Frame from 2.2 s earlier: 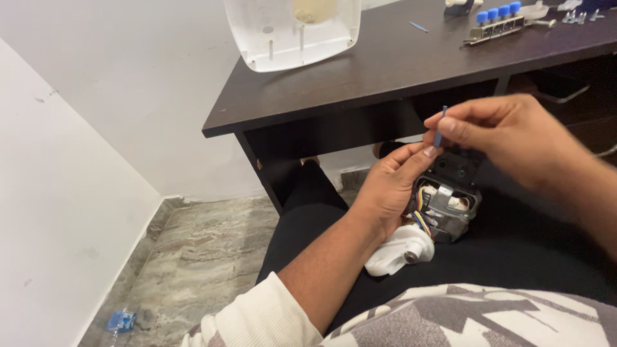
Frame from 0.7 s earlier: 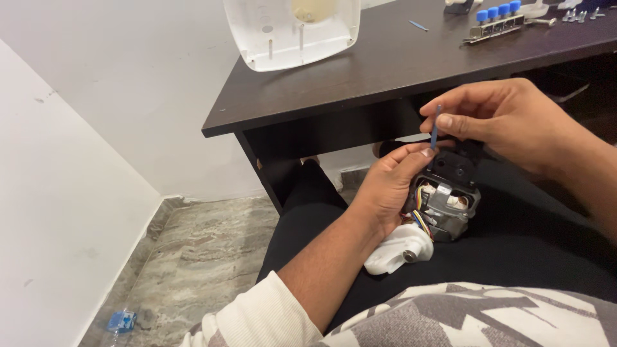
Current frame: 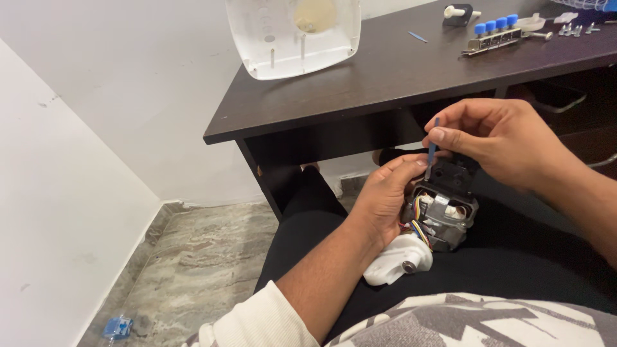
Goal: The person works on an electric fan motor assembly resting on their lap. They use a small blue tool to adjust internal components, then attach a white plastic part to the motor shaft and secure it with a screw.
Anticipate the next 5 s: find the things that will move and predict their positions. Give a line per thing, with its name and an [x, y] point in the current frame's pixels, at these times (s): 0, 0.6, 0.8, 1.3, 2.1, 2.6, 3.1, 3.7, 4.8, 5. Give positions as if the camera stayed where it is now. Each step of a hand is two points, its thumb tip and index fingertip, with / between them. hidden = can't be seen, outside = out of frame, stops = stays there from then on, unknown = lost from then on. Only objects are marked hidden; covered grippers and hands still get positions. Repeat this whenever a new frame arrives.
long thin blue tool: [433, 145] [437, 141] [432, 138] [434, 144] [444, 146] [436, 151] [506, 152] [489, 162] [495, 160] [505, 155]
left hand: [424, 163]/[432, 160] [424, 161]/[434, 158] [423, 159]/[435, 160] [424, 161]/[434, 162] [414, 156]/[439, 156] [410, 157]/[433, 158] [448, 170]/[448, 182] [442, 178]/[446, 179] [443, 176]/[448, 176] [436, 172]/[445, 170]
right hand: [437, 134]/[435, 136] [437, 136]/[445, 143] [435, 137]/[436, 141] [434, 143]/[433, 143] [441, 150]/[439, 150] [434, 147]/[439, 152] [512, 138]/[506, 137] [495, 158]/[493, 148] [499, 157]/[499, 152] [512, 145]/[509, 149]

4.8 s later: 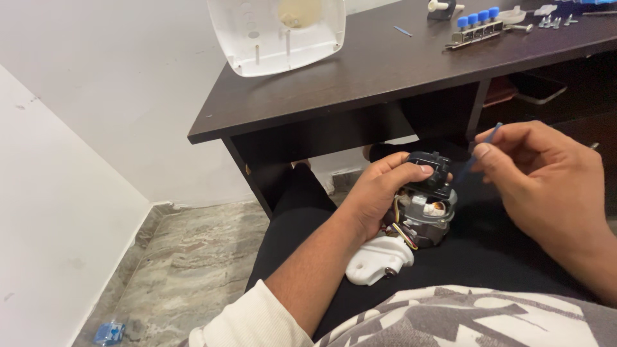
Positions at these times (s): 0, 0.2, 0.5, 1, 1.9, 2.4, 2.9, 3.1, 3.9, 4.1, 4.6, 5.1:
metal fan motor assembly: [425, 209] [422, 205] [423, 202] [424, 200] [419, 204] [419, 205] [416, 203] [409, 193] [358, 168] [359, 160] [427, 153] [351, 170]
long thin blue tool: [478, 153] [488, 148] [484, 158] [473, 166] [454, 171] [463, 161] [473, 145] [477, 138] [395, 68] stops
left hand: [428, 171]/[433, 170] [421, 166]/[430, 164] [422, 164]/[433, 164] [424, 174]/[428, 157] [420, 178]/[417, 183] [432, 193]/[421, 176] [436, 186]/[427, 180] [424, 170]/[419, 159] [319, 136]/[353, 127] [314, 138]/[359, 102] [413, 113]/[416, 116] [317, 142]/[343, 143]
right hand: [482, 150]/[482, 145] [495, 138]/[492, 142] [486, 145]/[482, 150] [482, 162]/[465, 162] [458, 165]/[453, 171] [454, 164]/[456, 159] [470, 150]/[465, 137] [468, 149]/[466, 123] [435, 65]/[411, 62] [408, 187]/[379, 150] [406, 205]/[396, 181] [394, 221]/[382, 180]

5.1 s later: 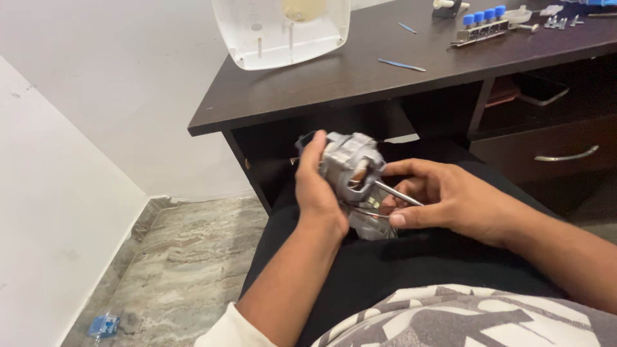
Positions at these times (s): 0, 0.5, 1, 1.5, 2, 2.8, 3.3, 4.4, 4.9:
metal fan motor assembly: [351, 166] [355, 171] [364, 176] [361, 177] [367, 176] [362, 173] [355, 171] [373, 187] [390, 195]
black gearbox cover with white knob: [445, 8] [445, 8] [445, 8] [445, 8] [445, 8] [445, 8] [445, 8] [385, 45] [413, 136]
left hand: [317, 136]/[343, 139] [323, 138]/[349, 145] [334, 145]/[361, 150] [329, 147]/[356, 150] [335, 148]/[364, 152] [327, 146]/[357, 150] [320, 138]/[359, 143] [319, 137]/[375, 153] [342, 130]/[397, 165]
right hand: [392, 219]/[382, 177] [377, 226]/[377, 185] [368, 231]/[379, 180] [363, 230]/[391, 162] [368, 221]/[401, 143] [393, 216]/[394, 148] [414, 30]/outside [406, 45]/[392, 46] [449, 106]/[412, 119]

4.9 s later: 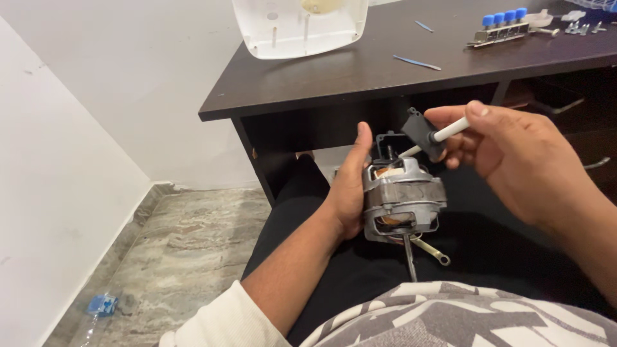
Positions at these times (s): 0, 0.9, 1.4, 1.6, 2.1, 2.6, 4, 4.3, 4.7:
black gearbox cover with white knob: [432, 136] [436, 139] [428, 144] [423, 144] [415, 151] [409, 148] stops
left hand: [359, 125]/[412, 165] [369, 128]/[421, 170] [369, 126]/[424, 169] [369, 128]/[421, 162] [370, 130]/[421, 166] [397, 151]/[406, 161] [393, 155]/[408, 172] stops
right hand: [473, 107]/[432, 119] [480, 113]/[436, 112] [459, 133]/[432, 133] [441, 158]/[430, 136] [428, 162]/[414, 144] [428, 162]/[415, 148] [436, 135]/[411, 157] [440, 146]/[425, 124] [434, 152]/[422, 128]

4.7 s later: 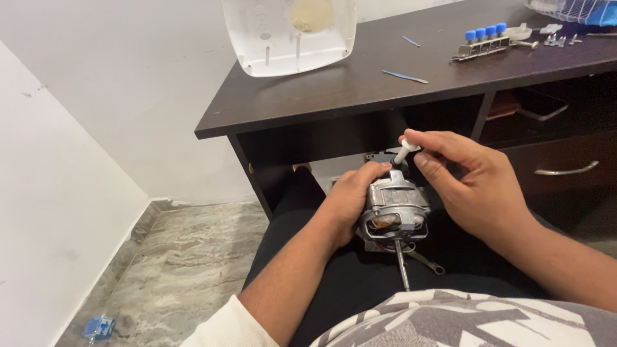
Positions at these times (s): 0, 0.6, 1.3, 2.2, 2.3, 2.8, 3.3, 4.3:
left hand: [384, 165]/[397, 181] [381, 164]/[395, 178] [385, 165]/[397, 175] [378, 163]/[388, 172] [379, 163]/[387, 173] [376, 162]/[381, 175] stops
right hand: [421, 160]/[408, 138] [427, 171]/[413, 156] [430, 167]/[427, 112] [459, 134]/[461, 121] [472, 127]/[466, 124] [504, 128]/[475, 155] [506, 128]/[477, 156] [590, 24]/[593, 19]

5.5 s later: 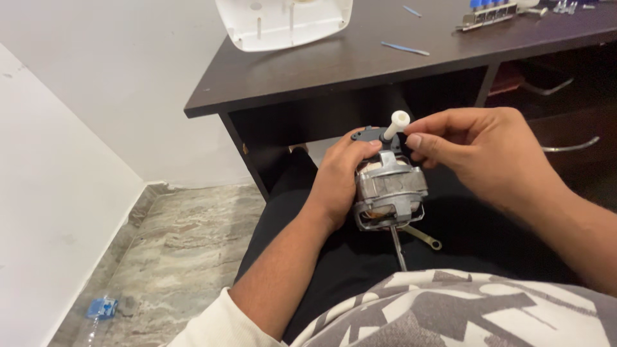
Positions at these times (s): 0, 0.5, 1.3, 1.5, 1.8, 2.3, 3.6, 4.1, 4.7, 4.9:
left hand: [372, 144]/[386, 139] [378, 142]/[389, 150] [380, 145]/[391, 151] [379, 145]/[388, 153] [379, 144]/[390, 150] [375, 142]/[390, 154] [374, 145]/[390, 156] [376, 145]/[391, 156] stops
right hand: [413, 138]/[405, 133] [422, 152]/[418, 141] [419, 152]/[412, 139] [419, 151]/[414, 139] [410, 152]/[407, 138] [403, 151]/[408, 147] [405, 155]/[408, 153] [405, 155]/[413, 157] stops

